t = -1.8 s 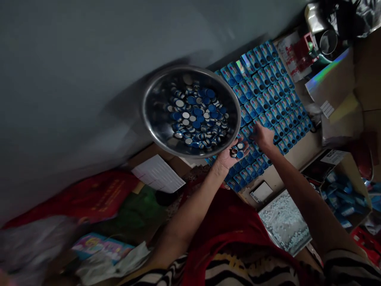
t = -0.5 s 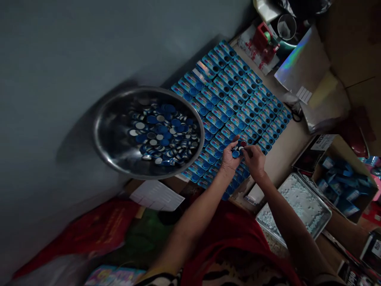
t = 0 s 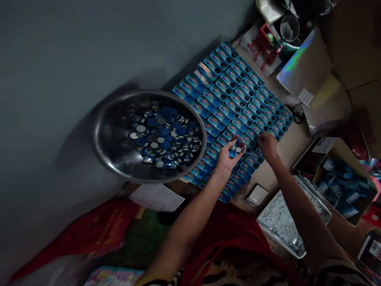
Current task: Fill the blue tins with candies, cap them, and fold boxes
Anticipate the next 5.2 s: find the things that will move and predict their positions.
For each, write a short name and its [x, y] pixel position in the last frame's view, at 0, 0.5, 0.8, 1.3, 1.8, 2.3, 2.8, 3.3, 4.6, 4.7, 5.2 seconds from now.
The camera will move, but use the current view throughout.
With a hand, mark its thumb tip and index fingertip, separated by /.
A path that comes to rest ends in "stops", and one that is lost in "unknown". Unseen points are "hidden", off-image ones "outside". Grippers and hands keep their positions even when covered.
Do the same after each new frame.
handful of blue and white round caps: [236, 149] [238, 150] [240, 161] [232, 155] [230, 160] [224, 165] [226, 163] [223, 167] [236, 158] [237, 158] [245, 152]
left hand: [236, 141]/[237, 135] [237, 143]/[238, 138] [243, 152]/[245, 149] [227, 140]/[237, 142] [231, 150]/[237, 146] [224, 153]/[232, 151] [224, 151]/[234, 151] [221, 154]/[232, 153] [233, 149]/[240, 146] [233, 148]/[240, 145] [244, 141]/[251, 138]
right hand: [259, 139]/[258, 139] [250, 144]/[244, 142] [250, 161]/[245, 158] [255, 142]/[255, 140] [243, 153]/[240, 150] [252, 148]/[251, 148] [240, 151]/[238, 149] [246, 153]/[245, 154] [268, 155]/[267, 154] [269, 153]/[268, 152] [271, 150]/[274, 146]

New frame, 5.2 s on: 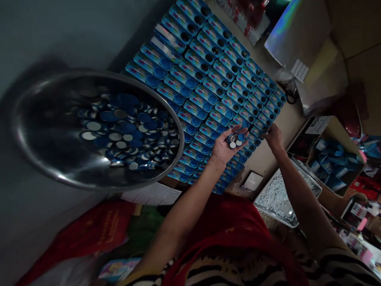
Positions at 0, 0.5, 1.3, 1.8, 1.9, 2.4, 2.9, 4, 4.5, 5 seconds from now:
handful of blue and white round caps: [235, 141] [236, 154] [233, 152] [234, 166] [233, 164] [218, 156] [235, 164] [226, 162] [228, 155] [237, 143]
left hand: [231, 129]/[239, 125] [236, 144]/[243, 139] [229, 138]/[240, 136] [236, 159]/[239, 157] [234, 156]/[238, 155] [220, 147]/[218, 147] [240, 164]/[236, 157] [224, 149]/[229, 147] [226, 141]/[234, 138] unknown
right hand: [263, 135]/[266, 131] [244, 151]/[240, 151] [254, 142]/[255, 141] [245, 166]/[241, 163] [251, 158]/[248, 154] [253, 147]/[255, 143] [244, 160]/[242, 163] [250, 153]/[249, 152] [248, 152]/[250, 145] [246, 158]/[241, 156]

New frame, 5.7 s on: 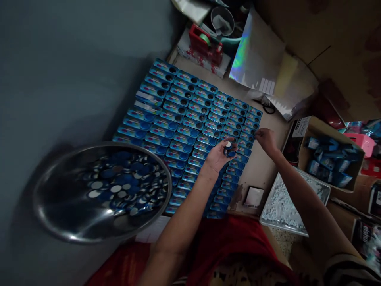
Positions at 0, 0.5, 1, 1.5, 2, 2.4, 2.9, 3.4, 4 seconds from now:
handful of blue and white round caps: [229, 149] [235, 148] [238, 149] [235, 149] [236, 148] [237, 155] [234, 152] [233, 148] [228, 142]
left hand: [227, 143]/[231, 140] [238, 140]/[238, 138] [239, 139]/[237, 142] [234, 140]/[238, 140] [238, 143]/[238, 141] [241, 148]/[238, 149] [232, 149]/[236, 143] [232, 150]/[234, 142] [228, 138]/[227, 136]
right hand: [256, 136]/[254, 134] [254, 132]/[254, 130] [247, 140]/[245, 135] [253, 141]/[250, 141] [251, 138]/[253, 134] [245, 145]/[244, 143] [251, 144]/[249, 143] [239, 144]/[237, 141] unknown

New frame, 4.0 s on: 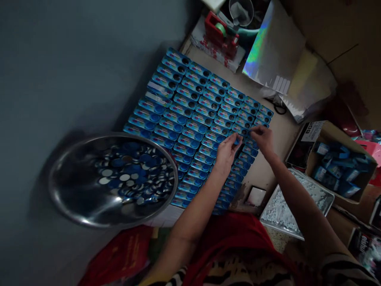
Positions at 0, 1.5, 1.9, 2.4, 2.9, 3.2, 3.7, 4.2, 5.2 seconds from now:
handful of blue and white round caps: hidden [149, 167] [142, 173] [228, 159] [215, 149] [215, 149] [218, 155] [212, 147] [211, 149]
left hand: [237, 137]/[236, 135] [167, 159]/[160, 155] [149, 156]/[144, 159] [233, 146]/[233, 155] [222, 137]/[220, 143] [222, 139]/[220, 143] [221, 142]/[224, 145] [212, 137]/[212, 137] [217, 138]/[223, 131]

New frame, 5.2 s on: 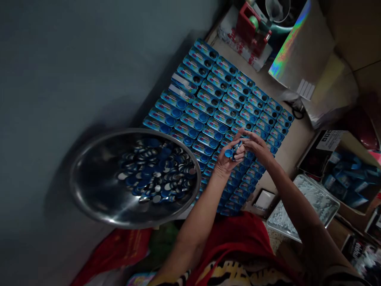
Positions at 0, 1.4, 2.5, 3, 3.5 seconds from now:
handful of blue and white round caps: [233, 151] [239, 156] [242, 152] [228, 135] [230, 140]
left hand: [240, 140]/[246, 133] [238, 139]/[240, 144] [244, 143]/[244, 138] [222, 127]/[226, 117] [227, 131]/[228, 128]
right hand: [243, 142]/[239, 135] [238, 155]/[236, 155] [243, 143]/[242, 139] [241, 103]/[240, 100] [231, 121]/[231, 119]

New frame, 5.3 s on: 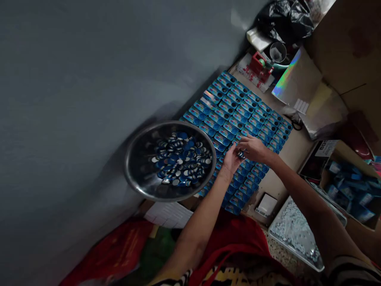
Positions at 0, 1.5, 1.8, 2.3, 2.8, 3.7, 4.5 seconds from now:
handful of blue and white round caps: [241, 153] [240, 132] [209, 97] [207, 102] [214, 106] [208, 105] [210, 105]
left hand: [236, 143]/[242, 144] [240, 124]/[240, 123] [210, 87]/[214, 86] [211, 94]/[213, 93] [227, 102]/[222, 103] [221, 102]/[215, 99] [214, 97]/[216, 96]
right hand: [245, 149]/[238, 151] [248, 122]/[246, 121] [238, 103]/[236, 102] [233, 102]/[231, 99] [218, 106]/[223, 100] [231, 110]/[231, 105] [229, 114]/[227, 114]

